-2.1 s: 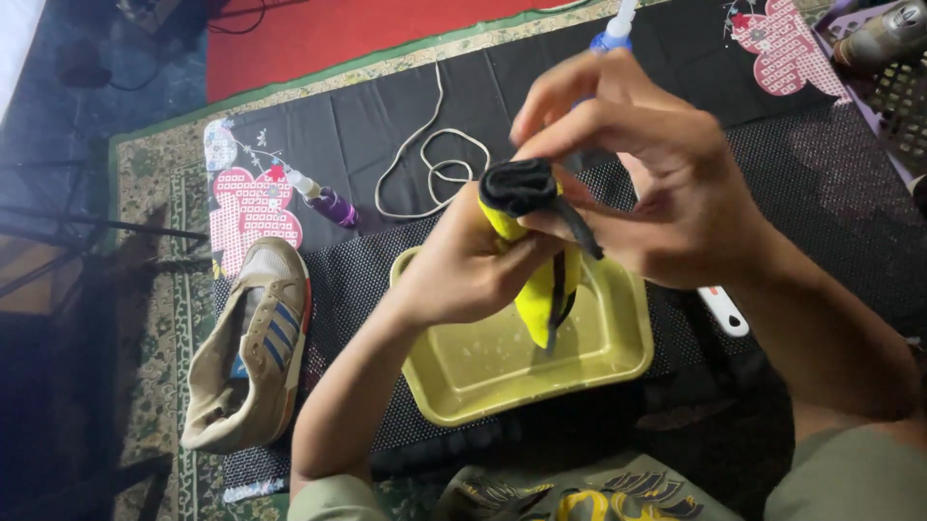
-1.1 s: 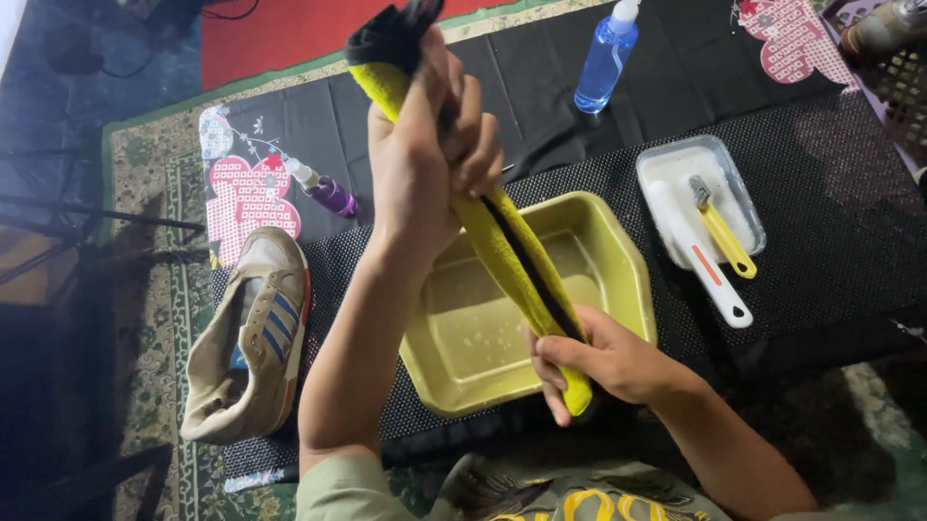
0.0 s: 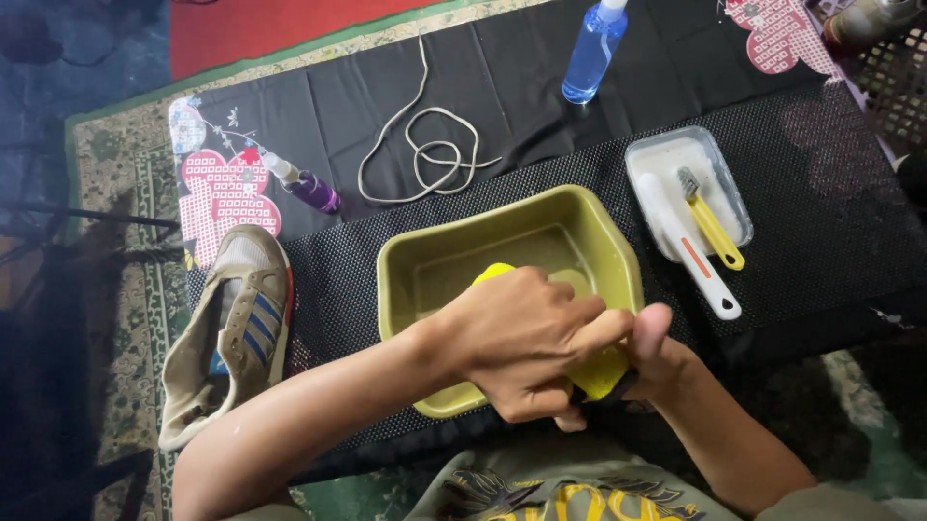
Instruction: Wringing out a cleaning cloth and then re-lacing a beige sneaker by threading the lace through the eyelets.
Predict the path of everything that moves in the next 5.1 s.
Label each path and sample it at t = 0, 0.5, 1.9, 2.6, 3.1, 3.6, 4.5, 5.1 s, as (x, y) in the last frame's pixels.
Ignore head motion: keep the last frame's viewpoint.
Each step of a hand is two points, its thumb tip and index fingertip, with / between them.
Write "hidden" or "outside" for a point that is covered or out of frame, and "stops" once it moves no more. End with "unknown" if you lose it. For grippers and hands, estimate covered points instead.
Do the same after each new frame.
yellow and black cleaning cloth: (591, 370) (587, 274) (520, 252) (546, 338) (537, 286) (525, 260) (545, 326) (537, 257)
left hand: (586, 418)/(599, 331) (438, 236)/(466, 178) (519, 230)/(514, 204) (564, 302)/(569, 316) (487, 172)/(510, 225) (506, 165)/(512, 203) (531, 338)/(546, 362) (479, 147)/(501, 221)
right hand: (662, 317)/(547, 369) (586, 351)/(558, 324) (522, 300)/(540, 314) (586, 405)/(591, 426) (531, 304)/(556, 282) (537, 286)/(556, 255) (678, 417)/(645, 427) (542, 276)/(569, 249)

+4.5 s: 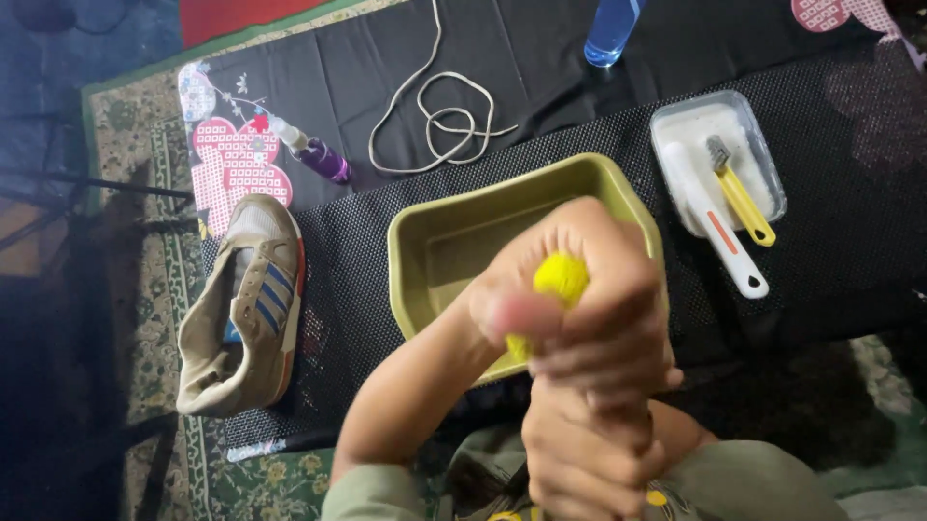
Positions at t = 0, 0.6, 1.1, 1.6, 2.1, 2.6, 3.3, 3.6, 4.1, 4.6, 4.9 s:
yellow and black cleaning cloth: (553, 297) (550, 229) (536, 229) (529, 280) (538, 349) (542, 293) (533, 241) (527, 238) (521, 261) (534, 283) (551, 319)
left hand: (533, 304)/(553, 335) (488, 108)/(511, 189) (470, 138)/(511, 184) (475, 171)/(507, 237) (402, 246)/(599, 393) (490, 169)/(503, 248) (456, 152)/(498, 199) (447, 155)/(488, 200) (457, 224)/(498, 231) (479, 299)/(512, 247) (518, 291)/(530, 255)
right hand: (697, 398)/(660, 407) (554, 250)/(584, 222) (563, 207)/(581, 226) (517, 288)/(549, 301) (566, 376)/(517, 399) (515, 319)/(521, 320) (569, 211)/(567, 221) (571, 212)/(561, 223) (531, 312)/(549, 263) (516, 316)/(569, 328) (553, 318)/(560, 404)

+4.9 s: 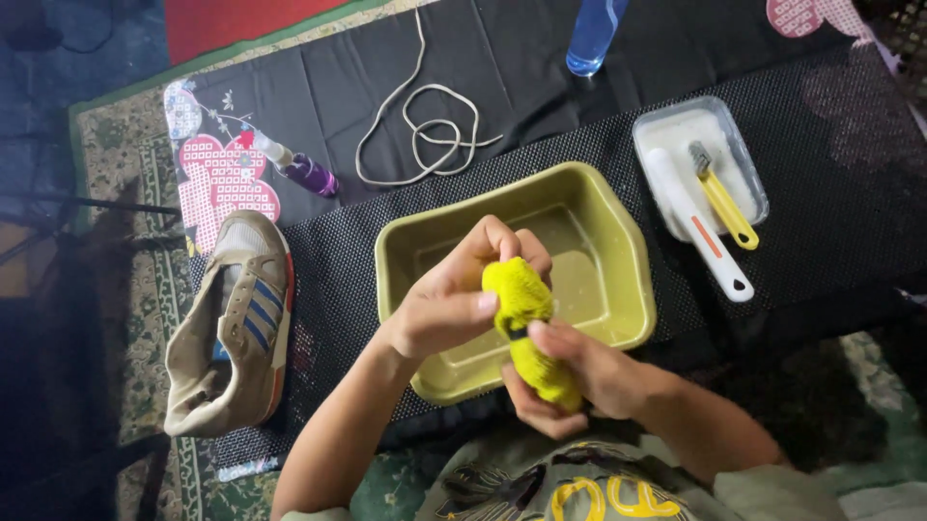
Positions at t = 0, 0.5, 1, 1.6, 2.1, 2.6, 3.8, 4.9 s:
yellow and black cleaning cloth: (529, 330) (533, 327) (519, 272) (519, 229) (514, 236) (511, 272) (536, 349) (529, 281)
left hand: (493, 304)/(505, 267) (544, 306)/(561, 281) (445, 167)/(488, 204) (433, 162)/(472, 171) (428, 174)/(464, 184) (425, 228)/(472, 210) (424, 288)/(588, 373) (474, 150)/(475, 236)
right hand: (532, 329)/(542, 414) (601, 410)/(591, 410) (510, 291)/(526, 283) (549, 208)/(551, 214) (541, 217)/(542, 222) (495, 322)/(549, 288) (623, 426)/(622, 423) (523, 305)/(539, 304)

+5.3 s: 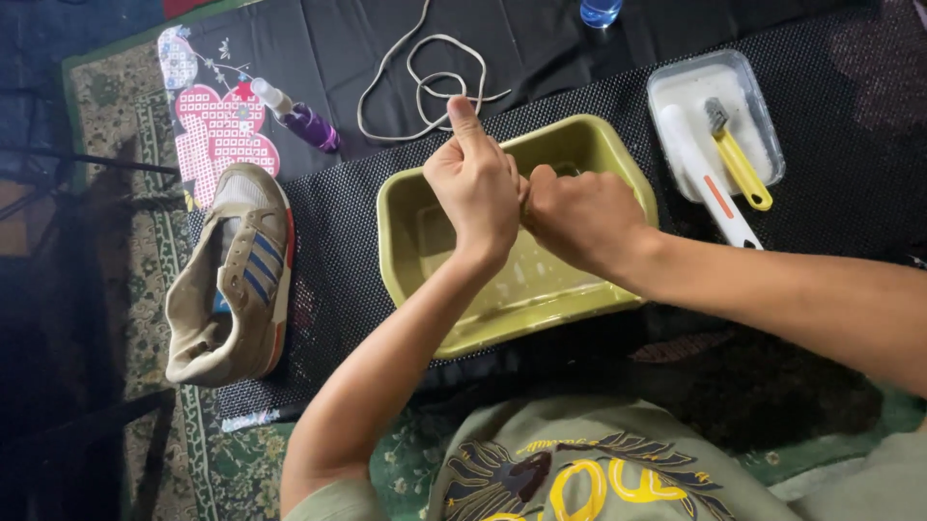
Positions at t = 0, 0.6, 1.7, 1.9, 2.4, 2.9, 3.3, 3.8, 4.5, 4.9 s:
yellow and black cleaning cloth: (524, 211) (506, 202) (517, 220) (525, 233) (571, 273) (575, 357) (595, 366) (560, 239) (520, 215) (513, 222)
left hand: (457, 101)/(495, 185) (408, 138)/(456, 178) (439, 118)/(468, 187) (452, 153)/(480, 206) (522, 266)/(559, 202) (568, 290)/(570, 369) (616, 281)/(544, 333) (532, 193)/(512, 221) (500, 227)/(492, 222) (503, 234)/(492, 240)
right hand: (525, 189)/(559, 202) (526, 172)/(535, 187) (527, 245)/(534, 208) (503, 266)/(526, 260) (573, 270)/(577, 320) (573, 341)/(572, 368) (572, 335)/(591, 387) (545, 265)/(551, 265) (550, 202)/(531, 171) (548, 193)/(533, 186)

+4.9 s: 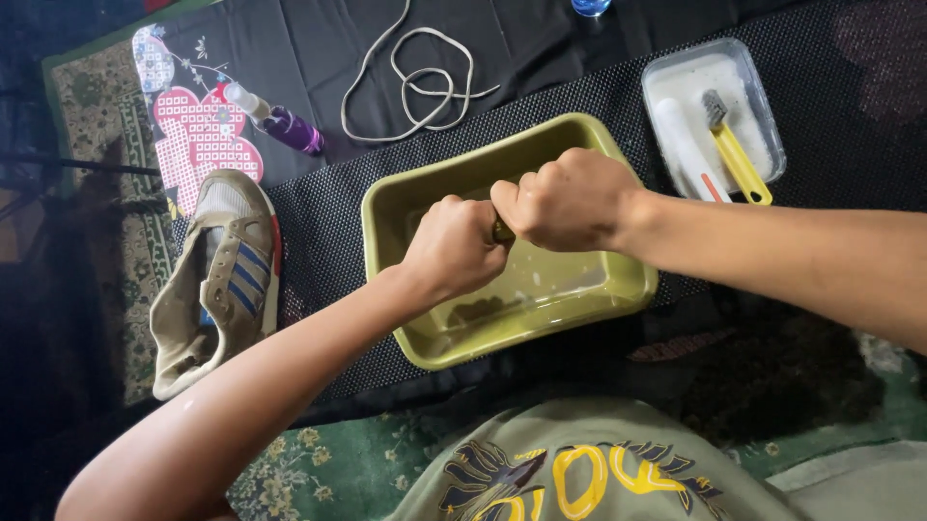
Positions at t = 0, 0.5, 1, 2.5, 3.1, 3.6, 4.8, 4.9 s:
left hand: (491, 242)/(480, 249) (513, 237)/(495, 254) (530, 240)/(516, 256) (532, 243)/(532, 253) (533, 239)/(521, 259) (538, 236)/(527, 254) (541, 246)/(525, 256) (541, 246)/(525, 256)
right hand: (537, 199)/(521, 192) (521, 178)/(532, 197) (509, 184)/(525, 194) (486, 212)/(513, 195) (490, 195)/(510, 188) (494, 194)/(509, 188) (487, 205)/(501, 187) (485, 206)/(500, 187)

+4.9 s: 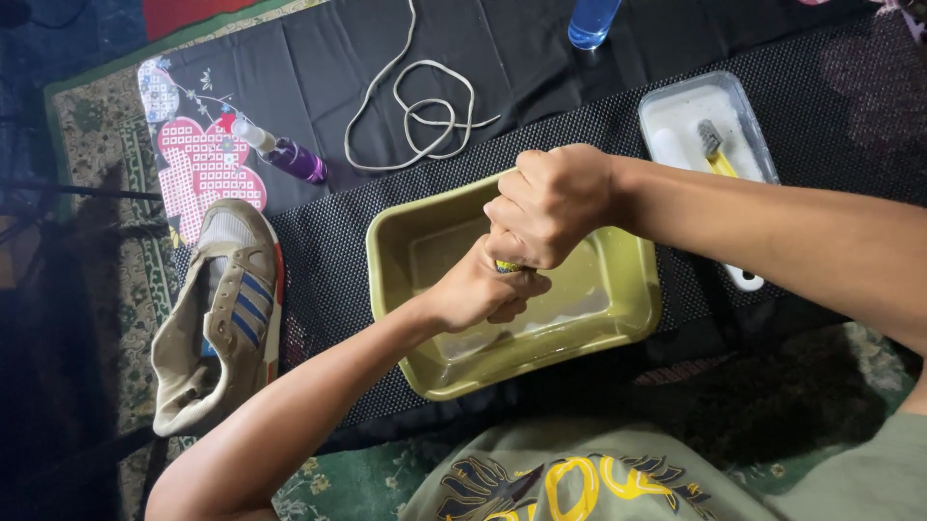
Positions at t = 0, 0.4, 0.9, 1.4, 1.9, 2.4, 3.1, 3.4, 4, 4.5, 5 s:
yellow and black cleaning cloth: (507, 265) (505, 269) (510, 265) (518, 261) (566, 294) (557, 318) (547, 394) (545, 334) (515, 261) (513, 269) (507, 272)
left hand: (547, 279)/(531, 290) (551, 282)/(528, 292) (552, 277)/(527, 286) (519, 276)/(501, 288) (523, 268)/(523, 273) (522, 334)/(551, 220) (605, 371)/(539, 355) (526, 302)/(512, 315) (501, 281)/(495, 270) (547, 272)/(533, 282) (558, 281)/(522, 288)
right hand: (492, 244)/(507, 223) (489, 249)/(504, 226) (495, 241)/(510, 223) (517, 219)/(538, 233) (551, 318)/(544, 300) (575, 359)/(574, 394) (561, 426)/(560, 422) (513, 361)/(539, 365) (540, 267)/(537, 259) (518, 226)/(526, 236) (501, 234)/(517, 232)

